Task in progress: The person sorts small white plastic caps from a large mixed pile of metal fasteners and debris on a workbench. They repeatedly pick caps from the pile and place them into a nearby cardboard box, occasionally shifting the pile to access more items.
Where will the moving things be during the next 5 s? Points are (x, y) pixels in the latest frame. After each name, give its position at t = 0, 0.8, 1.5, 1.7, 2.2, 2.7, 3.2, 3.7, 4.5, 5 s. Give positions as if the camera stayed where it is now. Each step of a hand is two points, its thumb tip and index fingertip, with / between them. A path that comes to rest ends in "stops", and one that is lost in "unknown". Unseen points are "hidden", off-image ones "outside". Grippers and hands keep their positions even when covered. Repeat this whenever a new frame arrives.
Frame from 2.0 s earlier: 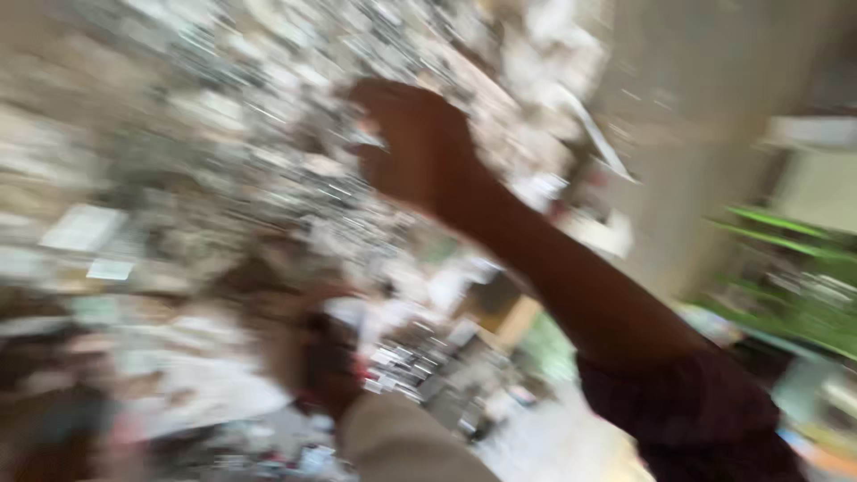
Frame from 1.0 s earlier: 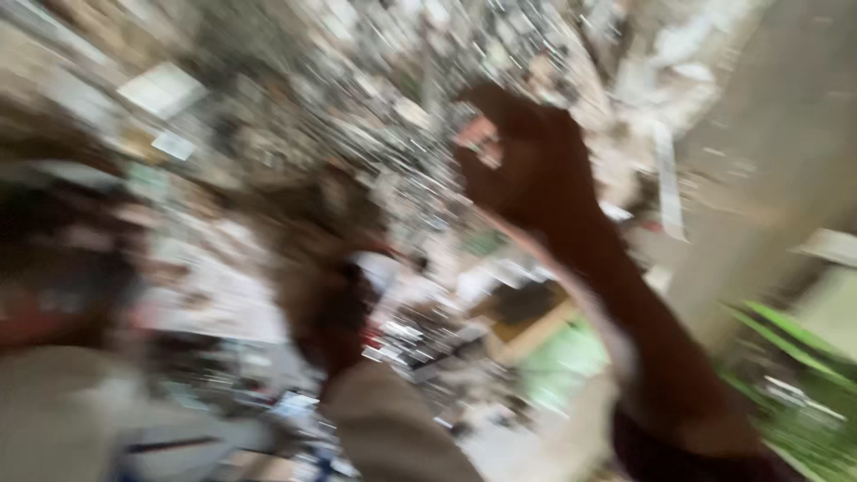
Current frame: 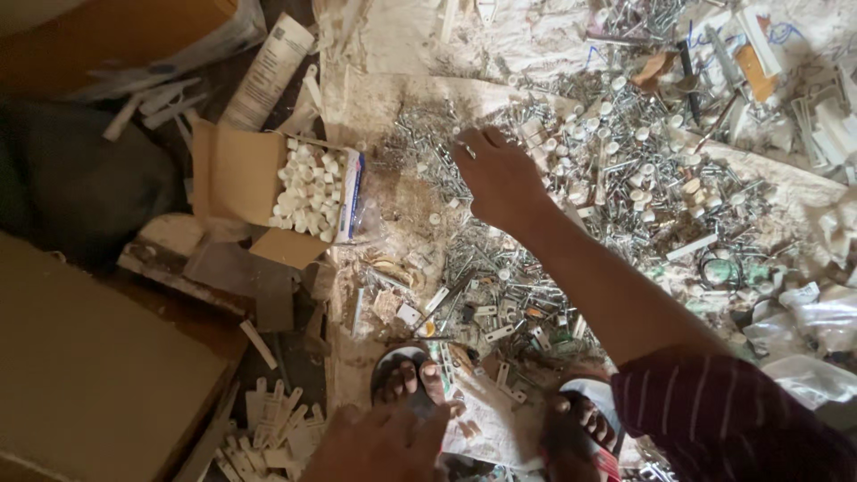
left hand: (439, 473)/(438, 406) (478, 205)/(458, 166) (483, 207)/(467, 206) (473, 210)/(463, 212) (467, 268)/(460, 275) (419, 266)/(427, 290) (523, 281)/(502, 256) (512, 282)/(494, 259) (633, 409)/(639, 368) (429, 205)/(423, 197)
right hand: (492, 190)/(457, 147) (663, 288)/(650, 273) (650, 277)/(644, 294) (649, 294)/(650, 287) (532, 302)/(543, 285) (587, 305)/(590, 305) (763, 307)/(761, 355) (720, 317)/(722, 351) (577, 338)/(541, 346) (623, 321)/(624, 355)

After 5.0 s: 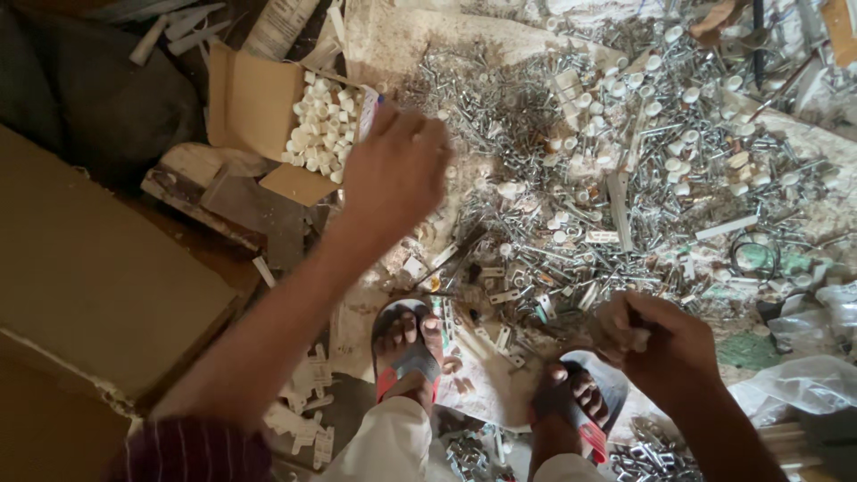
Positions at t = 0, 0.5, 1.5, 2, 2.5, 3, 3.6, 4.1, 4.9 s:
handful of white plastic caps: (639, 340) (675, 338) (648, 340) (637, 341) (666, 352) hidden hidden hidden hidden
left hand: (446, 153)/(440, 144) (382, 155)/(386, 147) (469, 130)/(462, 120) (660, 380)/(662, 325) (417, 115)/(425, 64) unknown
right hand: (638, 295)/(633, 330) (669, 293)/(673, 332) (693, 289)/(699, 334) (587, 339)/(595, 317) (649, 304)/(662, 342) (647, 348)/(655, 376) (659, 363)/(662, 374) (703, 344)/(706, 341) (773, 329)/(752, 341)

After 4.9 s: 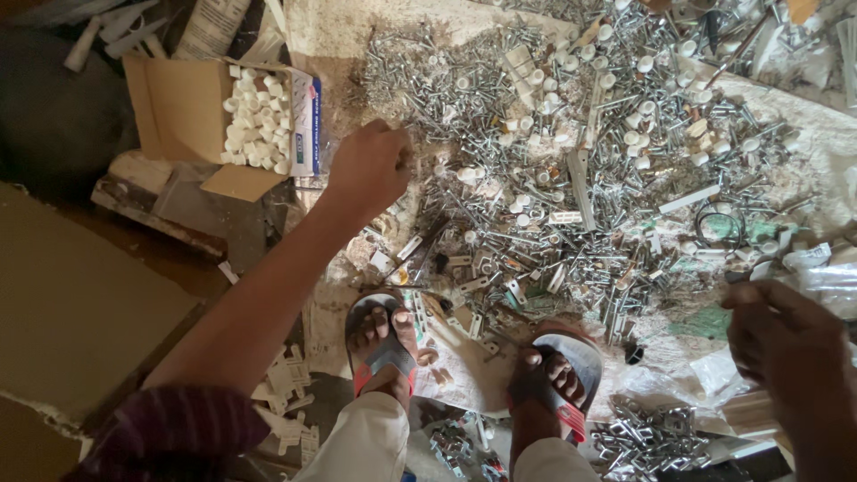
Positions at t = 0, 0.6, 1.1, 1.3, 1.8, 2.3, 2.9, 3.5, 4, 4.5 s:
handful of white plastic caps: hidden hidden (644, 345) (676, 339) (701, 331) (715, 334) (721, 335) (679, 344) (648, 351) (666, 348)
left hand: (403, 164)/(404, 160) (630, 374)/(651, 348) (568, 311)/(578, 295) (486, 190)/(476, 164) (487, 185)/(472, 166) (483, 192)/(475, 182) (506, 199)/(499, 198) (641, 394)/(663, 368) (480, 192)/(481, 184) (456, 175)/(451, 153)
right hand: (742, 297)/(722, 311) (614, 314)/(598, 326) (655, 293)/(640, 326) (693, 304)/(681, 337) (698, 294)/(691, 341) (713, 295)/(706, 346) (718, 297)/(708, 346) (617, 316)/(603, 346) (644, 307)/(640, 348) (654, 302)/(659, 345)

